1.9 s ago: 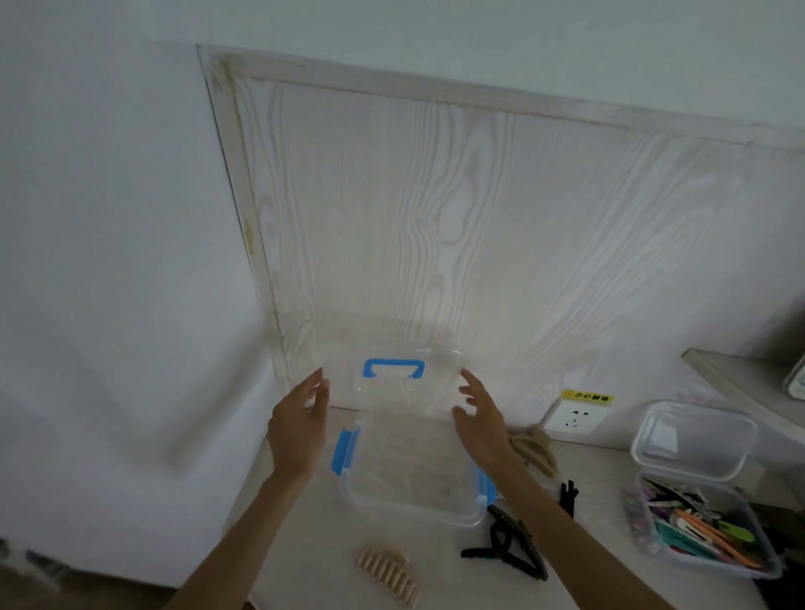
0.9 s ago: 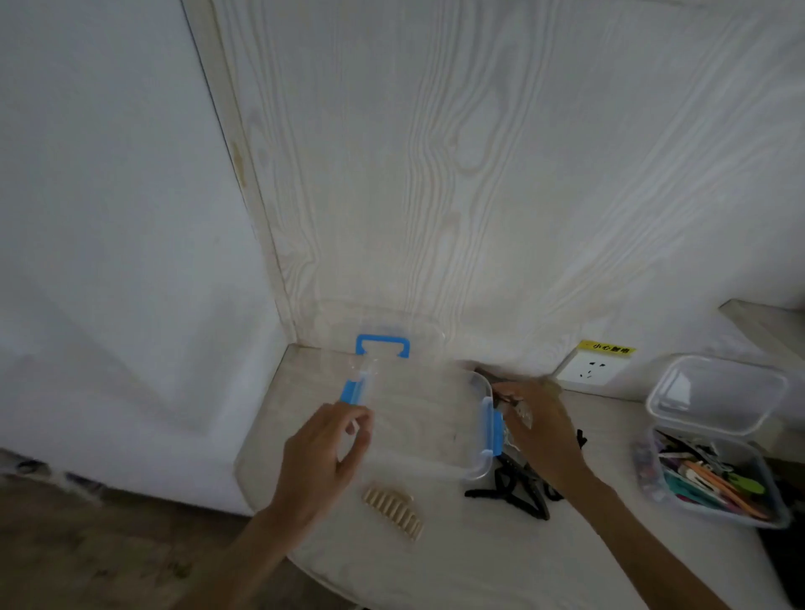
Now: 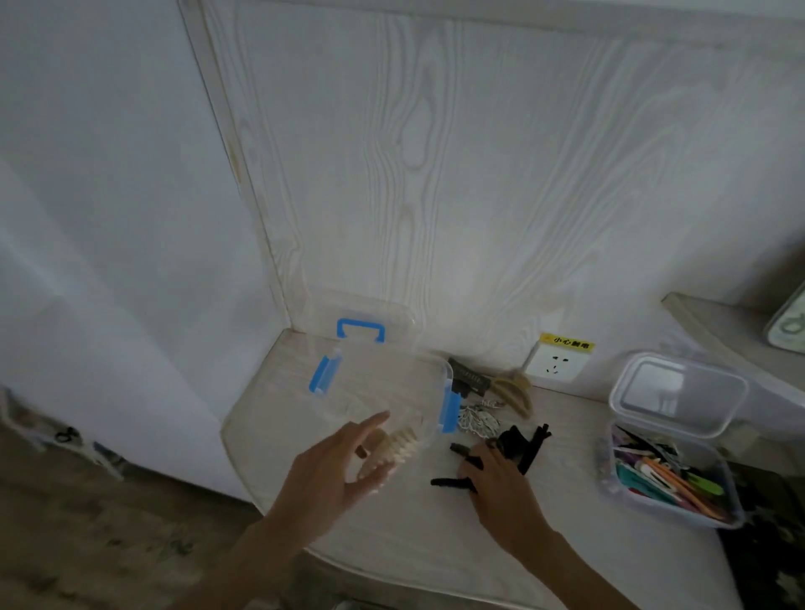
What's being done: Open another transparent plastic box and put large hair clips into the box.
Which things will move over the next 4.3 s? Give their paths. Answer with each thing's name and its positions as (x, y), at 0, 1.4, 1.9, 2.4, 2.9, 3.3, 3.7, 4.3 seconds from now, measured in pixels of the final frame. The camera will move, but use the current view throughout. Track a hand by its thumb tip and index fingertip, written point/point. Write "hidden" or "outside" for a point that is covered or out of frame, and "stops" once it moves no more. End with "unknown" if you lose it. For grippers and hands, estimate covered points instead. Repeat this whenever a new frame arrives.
beige toothed claw clip: (391, 450) (354, 414) stops
black looped claw clip: (458, 482) (372, 405) (381, 414) stops
dark gray claw clip: (468, 454) (468, 454) (501, 460) (510, 481) (379, 368) (352, 386) (345, 386) (370, 420)
long black claw clip: (523, 445) (523, 445) (526, 447) (567, 496) (453, 376) (410, 411) (400, 405) (415, 426)
left hand: (397, 471)/(391, 416) (319, 382)/(310, 367) (487, 443)/(505, 421) (499, 473)/(500, 449) (388, 371)/(355, 379) (347, 376)/(346, 373) (345, 383)/(331, 357) (341, 422)/(330, 385)
right hand: (472, 522)/(464, 499) (388, 400)/(388, 386) (534, 470)/(502, 425) (561, 494)/(579, 487) (448, 361)/(455, 362) (400, 395)/(408, 389) (399, 382)/(401, 371) (471, 438)/(478, 402)

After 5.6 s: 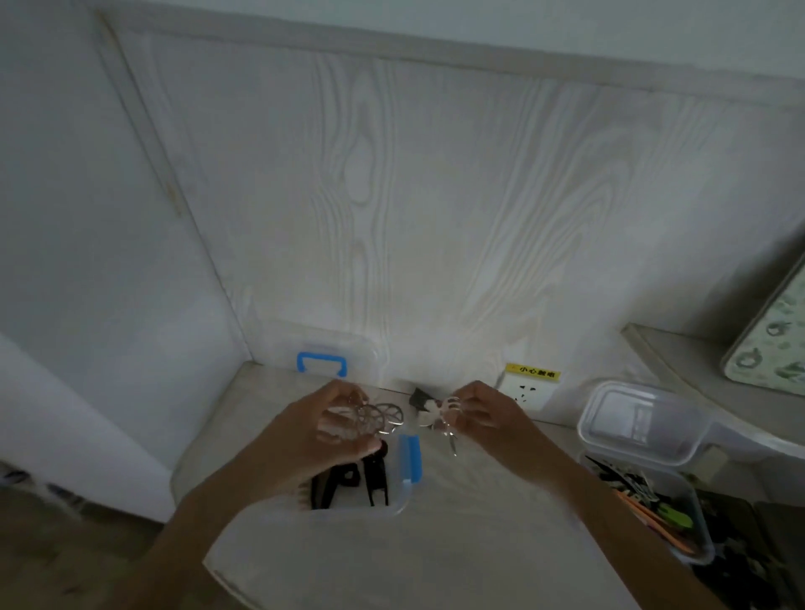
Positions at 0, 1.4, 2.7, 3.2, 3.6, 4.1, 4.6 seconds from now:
silver metal claw clip: (374, 419) (354, 444) (344, 445) (344, 445) (344, 445) (344, 445) hidden
silver butterfly claw clip: (439, 415) (353, 490) (353, 490) (353, 490) (353, 490) (353, 490) hidden
dark brown rectangular claw clip: (421, 400) (421, 400) (464, 394) (292, 439) (303, 463) (313, 460) (313, 460)
tan curved claw clip: (480, 421) (480, 421) (490, 494) (354, 441) (339, 480) stops
dark hinged case of star clips: (740, 553) (740, 553) (740, 553) (740, 553) (740, 553) (740, 553) (742, 584)
left hand: (385, 450)/(373, 405) (363, 451)/(344, 421) (460, 397)/(459, 380) (296, 441)/(286, 418) (305, 452)/(278, 472) (317, 415)/(311, 406) (684, 514)/(685, 481)
right hand: (441, 413)/(445, 408) (378, 459)/(379, 461) (487, 495)/(492, 474) (350, 433)/(353, 420) (345, 487)/(333, 469) (395, 461)/(378, 444) (724, 559)/(706, 543)

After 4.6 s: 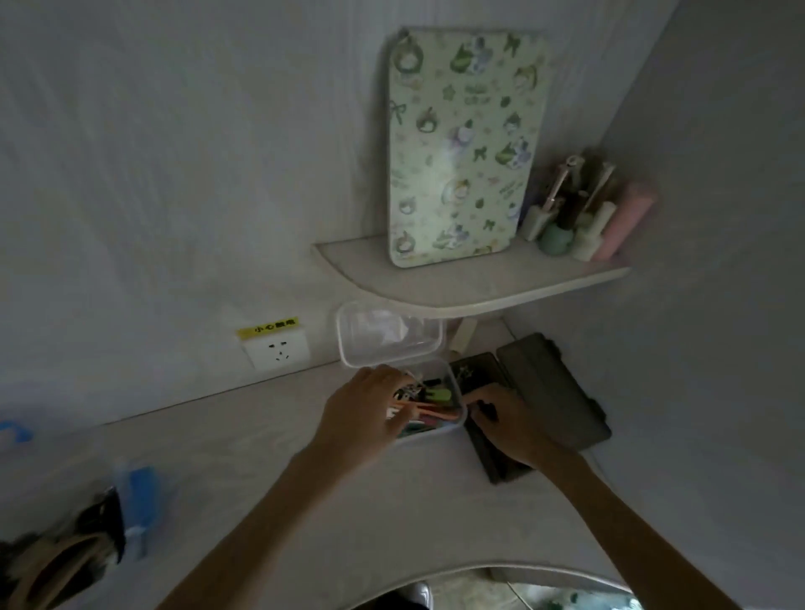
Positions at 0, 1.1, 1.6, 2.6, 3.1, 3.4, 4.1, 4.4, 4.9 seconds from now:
clear lid with blue handle: (23, 428) (23, 428) (23, 428) (23, 428) (23, 428) (23, 428) (23, 428) (15, 421) outside
cream rectangular claw clip: (463, 335) (463, 335) (461, 341) (214, 450) (45, 521) (87, 521) (95, 506) stops
white-rimmed clear box of colorful clips: (418, 402) (302, 413) stops
dark hinged case of star clips: (493, 421) (501, 480) (470, 451) stops
left hand: (415, 402)/(416, 370) (370, 450)/(366, 386) (467, 354)/(436, 338) (199, 458)/(204, 449) outside (39, 520)/(25, 546) outside outside outside
right hand: (473, 412)/(461, 405) (453, 417)/(450, 401) (482, 344)/(474, 332) (212, 456)/(228, 447) outside/(45, 522) (48, 544)/(92, 503) (51, 441)/(89, 400) (59, 439)/(97, 395) outside

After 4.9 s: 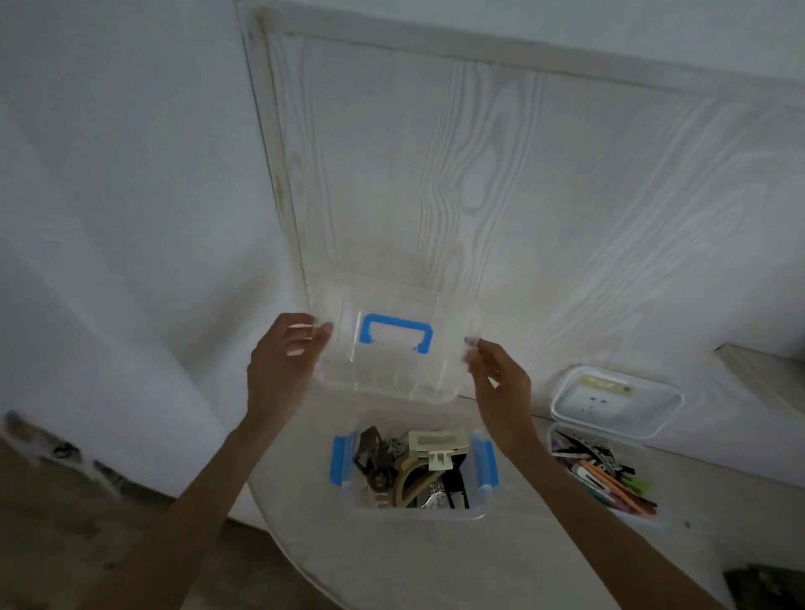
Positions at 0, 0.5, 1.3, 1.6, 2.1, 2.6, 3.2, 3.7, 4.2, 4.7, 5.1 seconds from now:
clear lid with blue handle: (395, 342) (413, 454) (414, 450) (414, 451) (415, 453) (412, 454) (408, 455) (390, 449) (305, 392) (310, 383) (306, 379)
clear box with blue latches: (414, 467) (414, 467) (414, 466) (414, 468) (414, 468) (410, 469) (409, 472) (392, 466) (311, 405) (315, 396) (310, 392)
left hand: (329, 323)/(317, 324) (358, 453)/(343, 458) (358, 446)/(343, 468) (357, 448)/(352, 470) (498, 512)/(480, 421) (494, 511)/(480, 420) (343, 451)/(311, 450) (324, 450)/(316, 470) (281, 440)/(279, 456) (291, 421)/(289, 444) (355, 439)/(346, 462)
right hand: (472, 352)/(464, 342) (481, 438)/(479, 454) (479, 450)/(479, 475) (473, 459)/(474, 471) (481, 480)/(479, 471) (479, 458)/(491, 465) (475, 452)/(478, 450) (450, 432)/(454, 438) (336, 402)/(344, 406) (346, 392)/(348, 391) (480, 422)/(465, 422)

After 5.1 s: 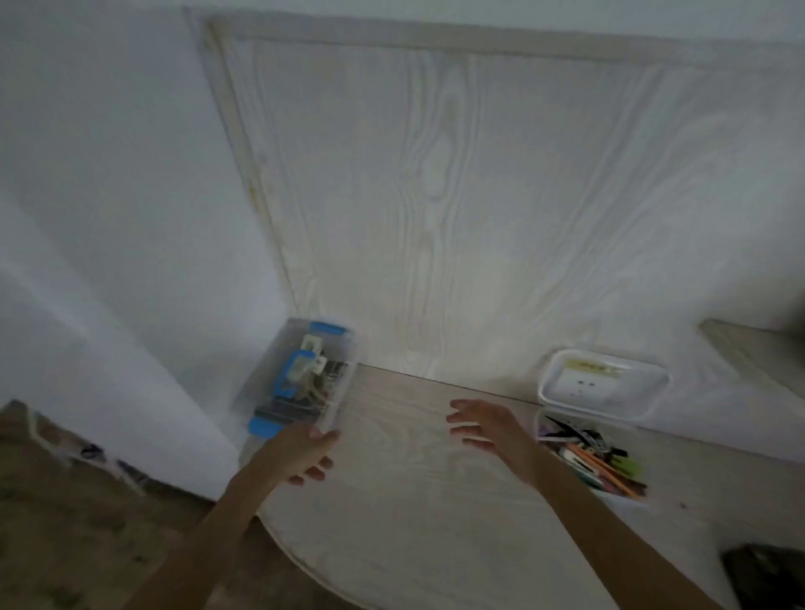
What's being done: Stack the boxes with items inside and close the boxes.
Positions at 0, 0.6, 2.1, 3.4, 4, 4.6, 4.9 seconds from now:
white-rimmed clear box of colorful clips: (594, 458) (594, 458) (570, 512) (562, 510) (569, 502) (494, 448) (352, 357)
left hand: (339, 428)/(331, 450) (573, 376)/(578, 387) (571, 556)/(591, 523) (550, 551)/(568, 516) (577, 567)/(570, 490) (460, 486)/(461, 466) (352, 485)/(329, 417)
right hand: (462, 409)/(449, 409) (687, 447)/(671, 440) (613, 570)/(597, 507) (613, 565)/(611, 517) (622, 553)/(627, 500) (554, 476)/(546, 466) (406, 353)/(402, 354)

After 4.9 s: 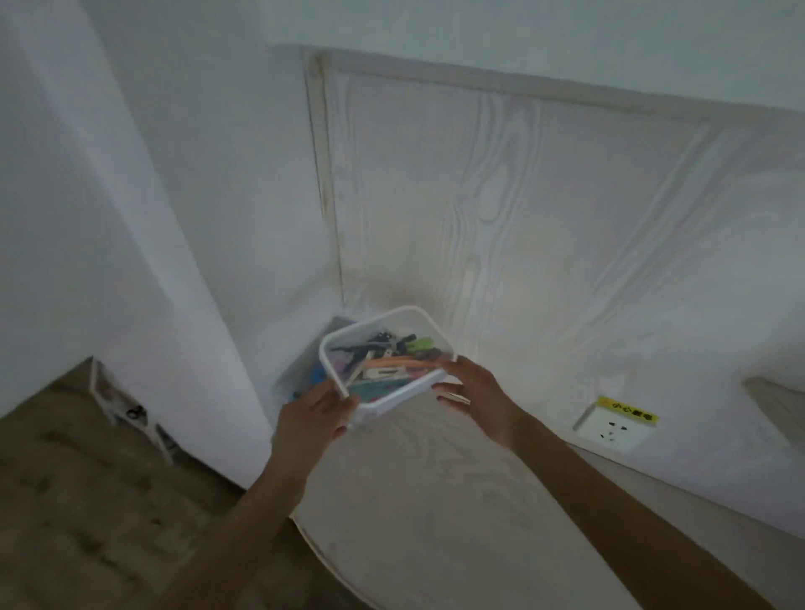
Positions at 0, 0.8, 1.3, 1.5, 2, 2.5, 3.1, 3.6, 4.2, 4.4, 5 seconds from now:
white-rimmed clear box of colorful clips: (387, 360) (337, 343) stops
dark hinged case of star clips: outside outside outside outside outside outside (631, 580) (612, 551) (602, 548) (599, 546) (613, 553)
left hand: (376, 471)/(363, 405) (313, 371)/(307, 377) (355, 404)/(361, 418) (458, 437)/(462, 447) outside outside (565, 510)/(564, 513) (604, 504)/(596, 465) (525, 572)/(572, 533) (509, 567)/(568, 529) (577, 539)/(572, 517)
right hand: (440, 362)/(436, 362) (362, 329)/(363, 335) (416, 348)/(406, 367) (542, 436)/(528, 437) outside outside (725, 591)/(711, 564) (703, 589)/(696, 543) outside/(635, 563) outside/(629, 567) (675, 601)/(668, 549)

